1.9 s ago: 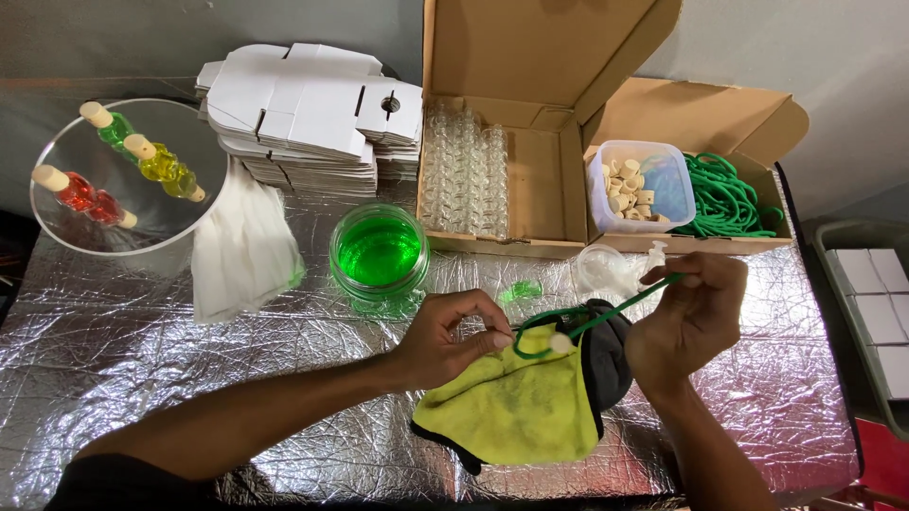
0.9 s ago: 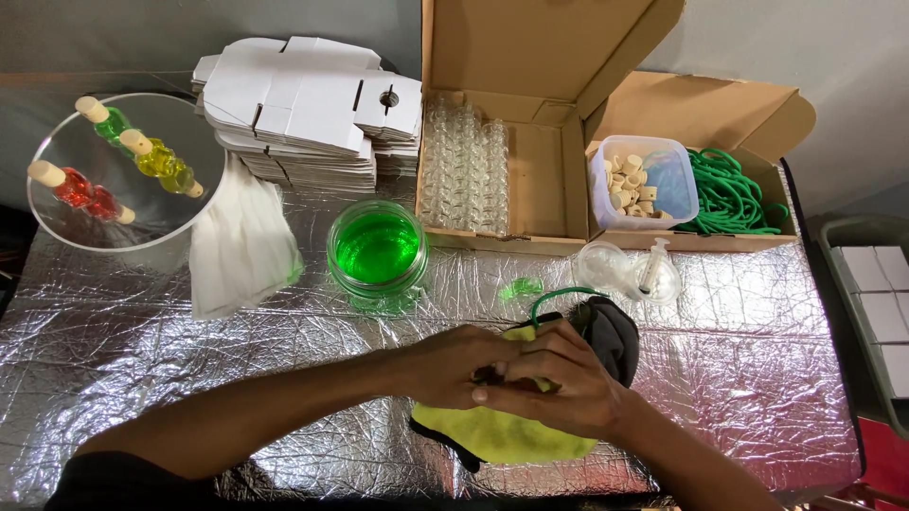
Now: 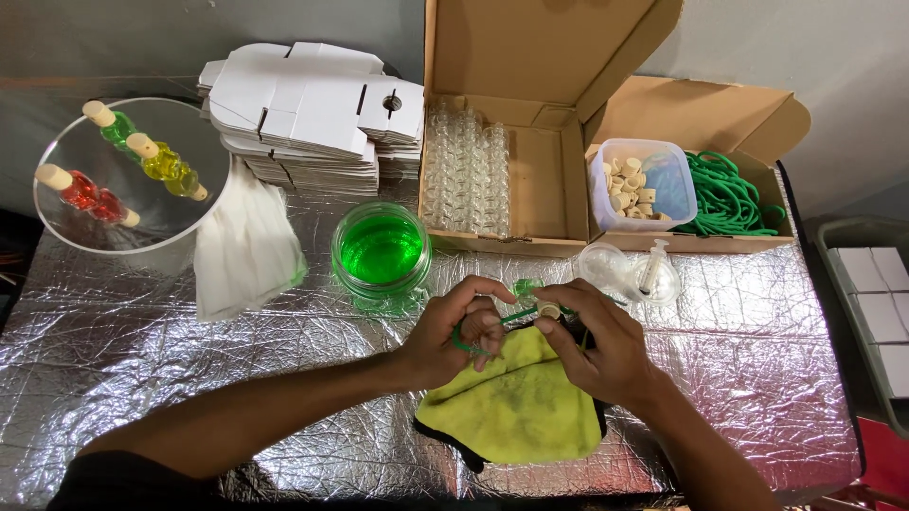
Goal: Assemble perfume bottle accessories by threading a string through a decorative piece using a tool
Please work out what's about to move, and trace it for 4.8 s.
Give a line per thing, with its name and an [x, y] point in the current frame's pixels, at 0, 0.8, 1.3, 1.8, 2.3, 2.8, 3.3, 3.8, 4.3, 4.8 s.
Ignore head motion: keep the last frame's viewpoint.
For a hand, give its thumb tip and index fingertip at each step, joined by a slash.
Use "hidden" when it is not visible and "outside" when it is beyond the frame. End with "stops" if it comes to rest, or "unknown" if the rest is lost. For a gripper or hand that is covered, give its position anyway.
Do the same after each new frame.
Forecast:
green cord: [514, 317] [503, 320] [528, 310] [547, 304] [563, 313] [510, 295] [554, 292] [581, 299] [516, 370] [538, 319]
wooden bottle cap: [548, 312] [541, 300] [513, 305] [521, 303] [532, 307] [559, 313] [622, 260] [645, 254] [549, 320] [578, 303]
left hand: [495, 312]/[512, 304] [508, 344]/[523, 283] [491, 299]/[499, 309] [511, 318]/[518, 316] [511, 310]/[517, 323] [521, 337]/[527, 290] [514, 322]/[515, 347] [518, 343]/[520, 363] [517, 337]/[514, 357] [510, 318]/[499, 349]
right hand: [538, 320]/[535, 292] [553, 304]/[531, 286] [531, 318]/[523, 299] [527, 325]/[517, 288] [530, 320]/[520, 293] [546, 323]/[550, 305] [619, 264]/[614, 248] [654, 256]/[638, 238] [535, 340]/[536, 310] [564, 316]/[568, 291]

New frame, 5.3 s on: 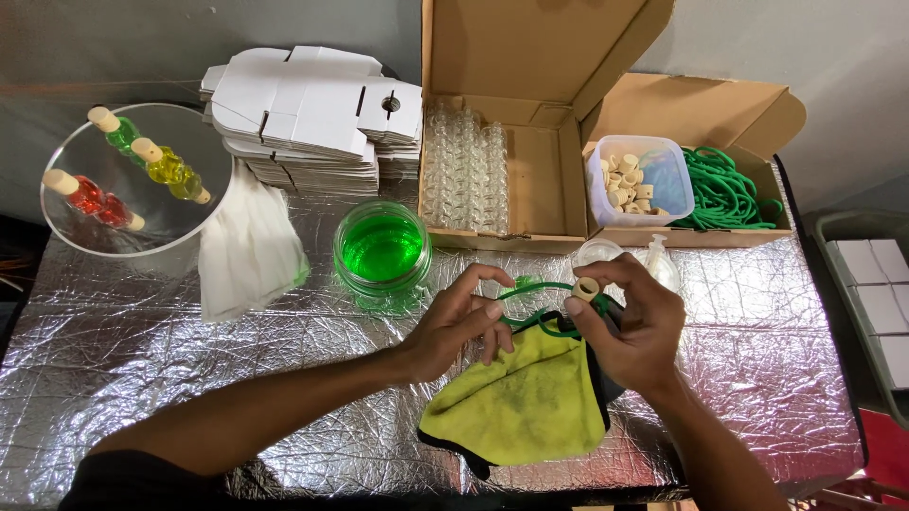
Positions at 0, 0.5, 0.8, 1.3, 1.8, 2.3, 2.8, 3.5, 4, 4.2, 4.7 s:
green cord: [540, 315] [502, 326] [499, 330] [480, 339] [461, 237] [511, 300] [515, 302] [485, 298] [526, 319] [522, 319] [538, 307]
wooden bottle cap: [585, 290] [525, 364] [511, 359] [485, 348] [452, 335] hidden hidden [510, 315] [501, 324] [492, 331] hidden
left hand: [500, 305]/[511, 289] [489, 347]/[510, 383] [507, 346]/[500, 364] [487, 280]/[502, 297] [469, 255]/[481, 285] [521, 325]/[542, 304] [487, 376]/[505, 293] [522, 331]/[513, 250] [506, 337]/[512, 270] [491, 349]/[514, 271] [469, 341]/[499, 317]
right hand: [571, 297]/[581, 272] [526, 354]/[527, 350] [493, 396]/[471, 389] [488, 405]/[476, 409] [494, 396]/[496, 359] [486, 372]/[486, 344] [488, 349]/[489, 332] [524, 327]/[526, 295] [505, 347]/[530, 272] [507, 342]/[522, 278] [587, 286]/[579, 309]

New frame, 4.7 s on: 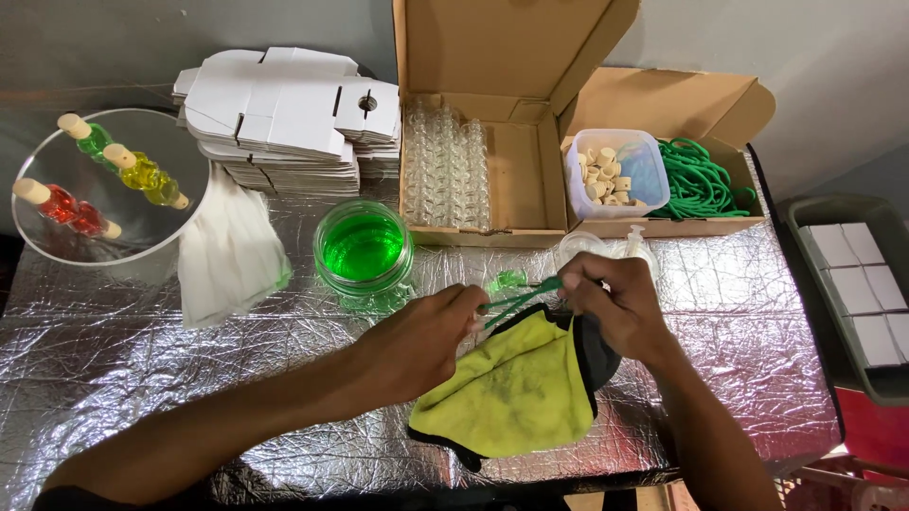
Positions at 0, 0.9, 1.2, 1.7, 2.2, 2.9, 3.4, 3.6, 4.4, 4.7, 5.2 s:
green cord: [520, 299] [465, 294] [462, 298] [461, 298] [481, 315] [521, 305] [499, 286] [478, 298] [462, 299] stops
yellow and grey cloth: [514, 386] [506, 395] [567, 401] [717, 342] stops
left hand: [452, 337]/[482, 312] [466, 293]/[475, 289] [469, 299]/[479, 302] [476, 306]/[479, 304] [473, 334]/[479, 334] [487, 321]/[495, 327] [469, 296]/[474, 313] [483, 313]/[486, 293] [481, 304]/[482, 298] stops
right hand: [567, 277]/[560, 301] [503, 408]/[491, 335] [573, 401]/[547, 368] [575, 374]/[578, 296] [510, 323]/[475, 274] [542, 301]/[541, 299] [535, 280]/[531, 282] [519, 294]/[515, 290] [511, 304]/[503, 276] [510, 311]/[490, 263] [504, 306]/[502, 299]

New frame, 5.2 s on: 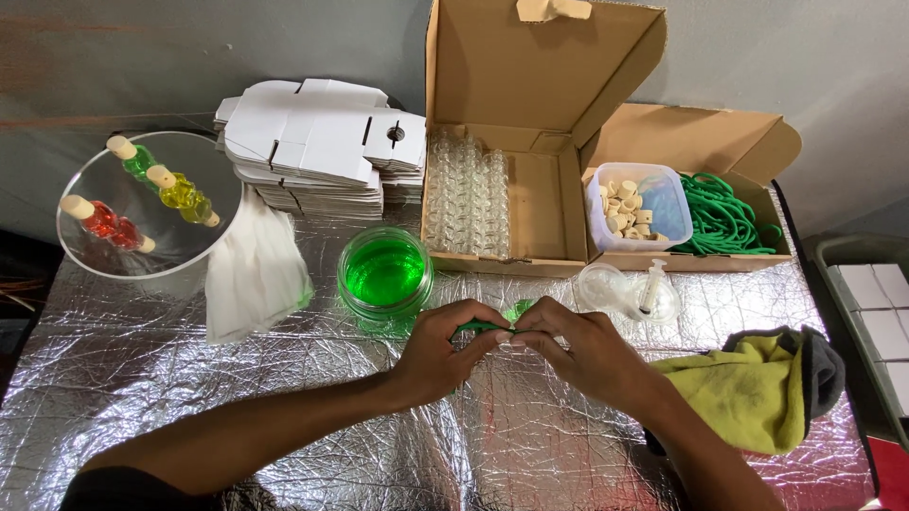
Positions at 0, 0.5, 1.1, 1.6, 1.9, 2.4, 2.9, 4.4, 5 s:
green cord: [480, 326] [485, 338] [468, 332] [476, 337] [470, 342] [480, 346] [472, 345] stops
left hand: [504, 327]/[507, 323] [510, 348]/[510, 342] [504, 340]/[502, 335] [506, 339]/[514, 335] [510, 345]/[515, 340] [516, 351]/[516, 353] [506, 349]/[512, 346] stops
right hand: [523, 335]/[521, 327] [515, 342]/[512, 336] [521, 338]/[505, 325] [525, 329]/[514, 323] [520, 334]/[507, 329] [638, 249]/[628, 245] [636, 213]/[649, 209] [640, 216]/[635, 216] [640, 214]/[644, 210]

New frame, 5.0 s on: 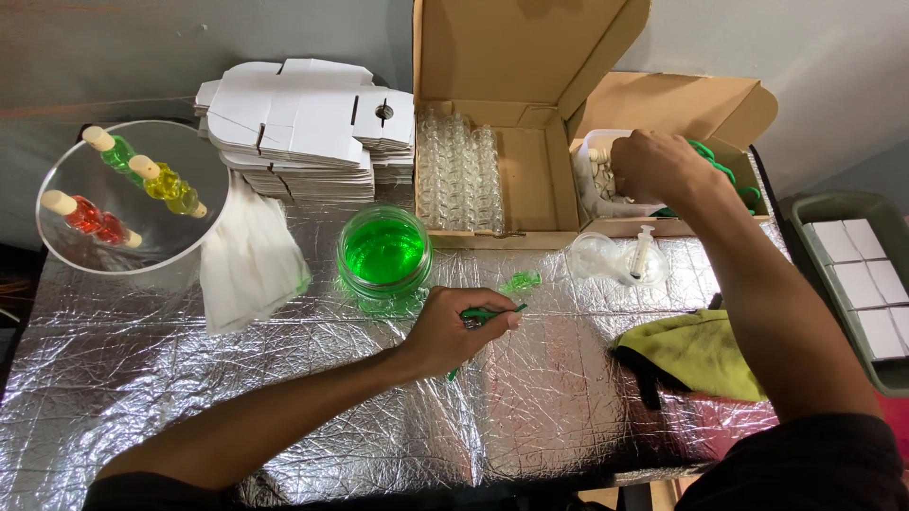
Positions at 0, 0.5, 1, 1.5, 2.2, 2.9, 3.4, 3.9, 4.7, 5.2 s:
green cord: [477, 315] [473, 312] [472, 310] [471, 310] [469, 313] [472, 312] [473, 311] [587, 267] [559, 288] [535, 316]
small wooden bead: hidden [574, 256] [525, 296] [524, 294] [519, 300] [512, 304] [510, 302] [505, 308] [508, 291] [507, 300]
thin metal threading tool: [521, 307] [521, 304] hidden hidden hidden hidden hidden hidden [611, 308] [592, 307]
left hand: [512, 318]/[517, 315] [514, 315]/[517, 313] [506, 306]/[510, 306] [506, 306]/[513, 306] [503, 310]/[510, 311] [507, 309]/[512, 290] [509, 306]/[513, 295] [513, 319]/[512, 311] [505, 297]/[518, 285] [495, 294]/[495, 290]
right hand: [629, 183]/[632, 180] [582, 268]/[580, 248] [527, 300]/[518, 286] [529, 299]/[518, 283] [524, 303]/[510, 292] [525, 301]/[512, 295] [520, 301]/[515, 298] [682, 219]/[684, 225] [644, 303]/[624, 297] [606, 292]/[612, 293]

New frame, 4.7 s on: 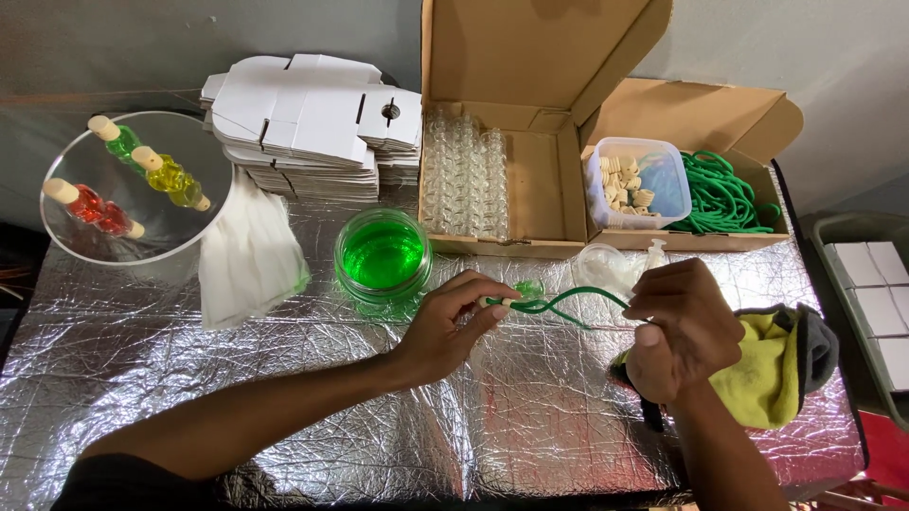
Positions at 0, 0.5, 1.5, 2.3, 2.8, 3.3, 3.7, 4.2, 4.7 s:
green cord: [558, 302] [533, 329] [525, 297] [528, 309] [525, 313] [584, 286] [569, 289] [555, 292] [561, 300]
wooden bottle cap: hidden hidden hidden hidden hidden [559, 276] [540, 285] [545, 282] [540, 293]
small wooden bead: [506, 302] [505, 311] [513, 302] [501, 308] [516, 313] [581, 279] [574, 284] [565, 289] [558, 294]
thin metal threading tool: [611, 328] [591, 326] hidden hidden hidden hidden hidden hidden hidden
left hand: [503, 308]/[517, 296] [493, 304]/[493, 300] [489, 297]/[493, 297] [486, 293]/[492, 297] [496, 313]/[497, 284] [505, 330]/[513, 280] [506, 330]/[510, 285] [504, 322]/[502, 284] [515, 329]/[509, 278]
right hand: [646, 326]/[626, 317] [606, 311]/[613, 312] [527, 297]/[517, 294] [514, 313]/[501, 298] [502, 327]/[497, 295] [555, 289]/[552, 268] [533, 295]/[530, 277] [538, 292]/[542, 279] [527, 297]/[526, 289]

